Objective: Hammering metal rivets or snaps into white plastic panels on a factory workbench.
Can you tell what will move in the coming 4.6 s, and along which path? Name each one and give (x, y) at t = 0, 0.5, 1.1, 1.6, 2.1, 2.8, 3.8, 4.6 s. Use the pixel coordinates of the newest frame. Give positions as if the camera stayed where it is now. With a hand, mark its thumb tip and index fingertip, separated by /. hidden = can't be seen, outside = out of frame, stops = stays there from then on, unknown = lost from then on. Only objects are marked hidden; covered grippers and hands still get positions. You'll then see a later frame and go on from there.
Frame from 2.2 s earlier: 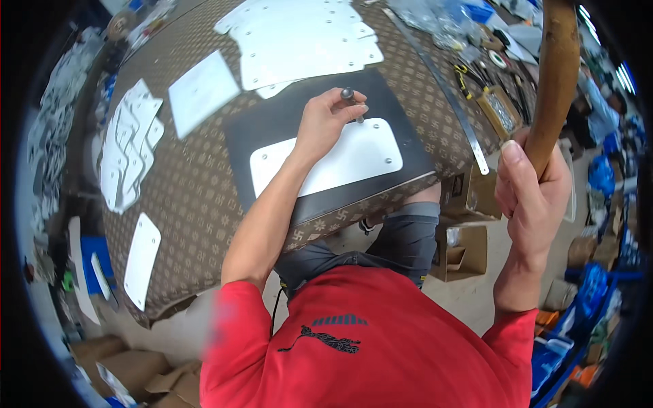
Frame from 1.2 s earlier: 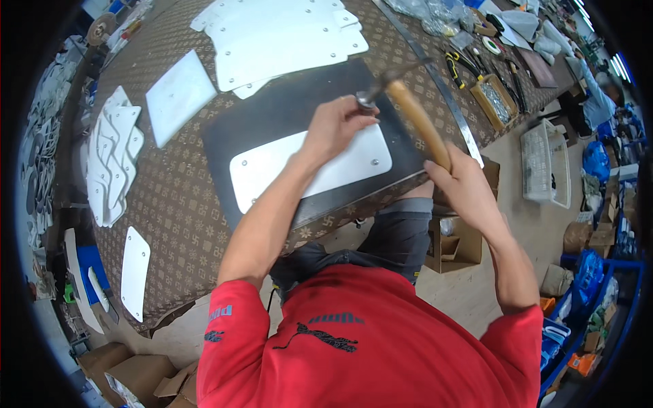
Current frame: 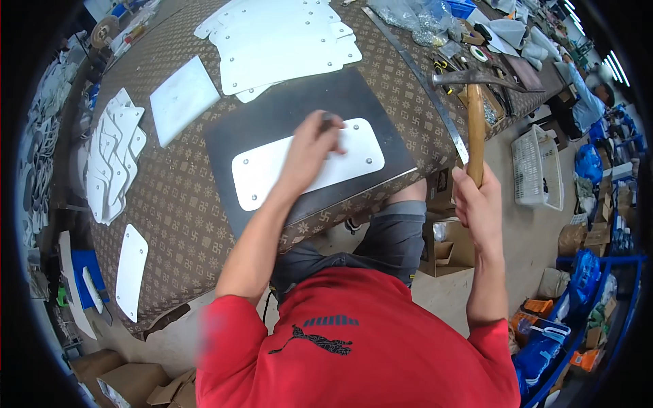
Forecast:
wooden-handled hammer: (475, 122) (430, 97) (441, 102) (449, 99) (449, 96) (447, 95) (420, 94) (294, 134)
metal rivet punch: (325, 122) (232, 164) (273, 93) (282, 61) hidden hidden (216, 163) (249, 145)
white riveted panel: (308, 164) (305, 171) (289, 46) (278, 38) (281, 62) stops
white riveted panel: hidden hidden hidden hidden (93, 186) (77, 215) (305, 163) (305, 163)
left hand: (338, 132)/(342, 126) (242, 178)/(238, 156) (278, 92)/(267, 68) (292, 69)/(284, 46) (116, 160)/(105, 166) (86, 216)/(82, 216) (220, 163)/(216, 154) (249, 158)/(246, 152)
right hand: (457, 172)/(460, 178) (423, 120)/(427, 127) (429, 125)/(430, 132) (433, 123)/(434, 130) (435, 120)/(436, 125) (436, 118)/(437, 123) (410, 129)/(415, 141) (329, 174)/(341, 174)

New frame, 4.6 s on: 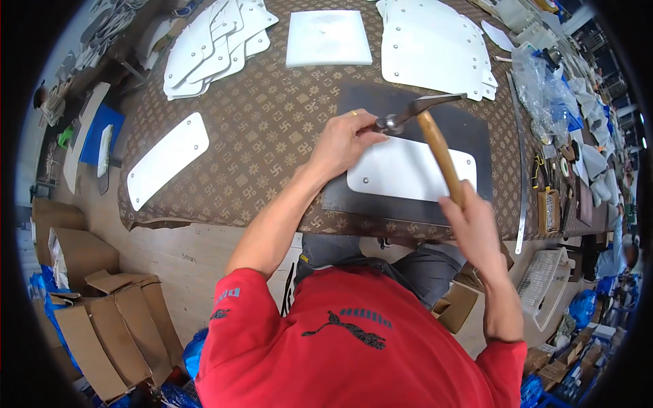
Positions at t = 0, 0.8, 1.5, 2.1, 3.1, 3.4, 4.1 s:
wooden-handled hammer: (438, 148) (422, 191) (554, 218) (516, 196) (524, 232) (518, 195) (518, 176)
metal rivet punch: (382, 124) (370, 164) (472, 147) (478, 156) (482, 184) (396, 137) (383, 19)
white riveted panel: (411, 170) (411, 170) (411, 170) (411, 170) (411, 170) (409, 170) (436, 71)
left hand: (376, 136)/(374, 129) (367, 179)/(371, 168) (475, 155)/(476, 149) (471, 167)/(471, 159) (483, 195)/(480, 188) (403, 163)/(401, 134) (396, 26)/(386, 11)
right hand: (446, 200)/(454, 206) (438, 241)/(450, 240) (523, 252)/(520, 259) (504, 233)/(505, 239) (501, 263)/(500, 271) (500, 217)/(499, 227) (501, 193)/(495, 201)

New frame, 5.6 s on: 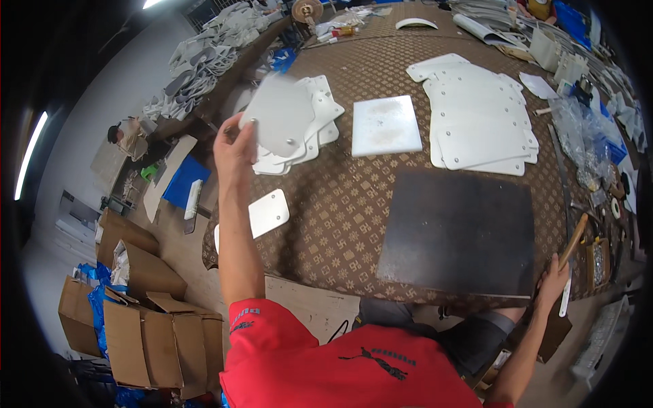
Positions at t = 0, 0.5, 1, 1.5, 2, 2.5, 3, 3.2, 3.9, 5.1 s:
wooden-handled hammer: (574, 238) (570, 237) (534, 224) (458, 217) (534, 223) (504, 254) (594, 288) hidden (583, 311) (558, 274)
metal rivet punch: hidden (392, 202) (415, 204) (422, 204) (407, 234) (419, 230) (517, 232) (521, 236) (511, 266) (411, 207)
white riveted panel: (278, 112) (451, 248) stops
left hand: (247, 124)/(243, 117) (405, 213)/(403, 205) (418, 211)/(420, 202) (426, 215)/(426, 207) (410, 244)/(413, 235) (418, 244)/(422, 235) (517, 241)/(520, 235) (520, 246)/(522, 239) (509, 275)/(516, 269) (415, 229)/(416, 203)
right hand: (557, 254)/(554, 261) (553, 254)/(550, 265) (522, 260)/(519, 272) (492, 260)/(504, 260) (515, 285)/(513, 292) (491, 299)/(492, 309) (561, 327)/(553, 339) unknown

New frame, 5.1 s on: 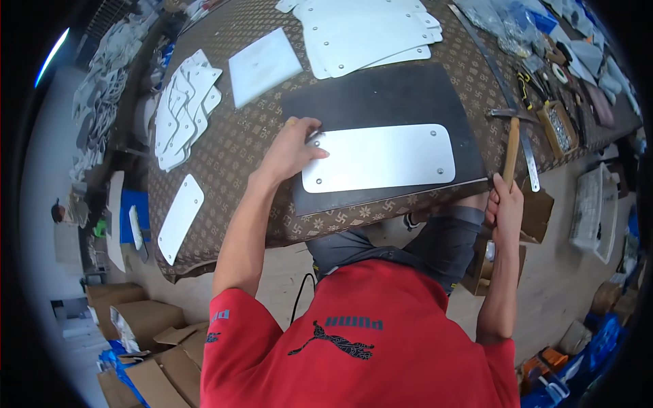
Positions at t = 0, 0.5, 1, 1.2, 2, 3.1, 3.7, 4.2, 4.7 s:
wooden-handled hammer: (512, 148) (507, 143) (500, 117) (500, 113) (504, 108) (511, 110) (504, 106) (509, 113) (471, 97)
metal rivet punch: (311, 133) (285, 209) (308, 248) (301, 248) (235, 98) hidden (305, 131) (294, 129) (301, 121)
white riveted panel: (377, 157) (390, 185) (388, 211) (388, 208) (373, 57) stops
white riveted panel: hidden hidden hidden hidden hidden (153, 123) (374, 149) (373, 142) (373, 142)
left hand: (325, 153)/(316, 126) (284, 211)/(288, 194) (295, 247)/(315, 233) (292, 244)/(309, 230) (249, 92)/(245, 92) (160, 129)/(157, 131) (321, 140)/(313, 140) (307, 129)/(299, 127) (304, 123)/(303, 114)
right hand: (499, 174)/(502, 189) (496, 172)/(496, 184) (488, 131)/(490, 143) (487, 130)/(489, 141) (490, 135)/(492, 145) (499, 132)/(501, 144) (493, 130)/(493, 140) (497, 135)/(498, 148) (467, 139)/(467, 159)

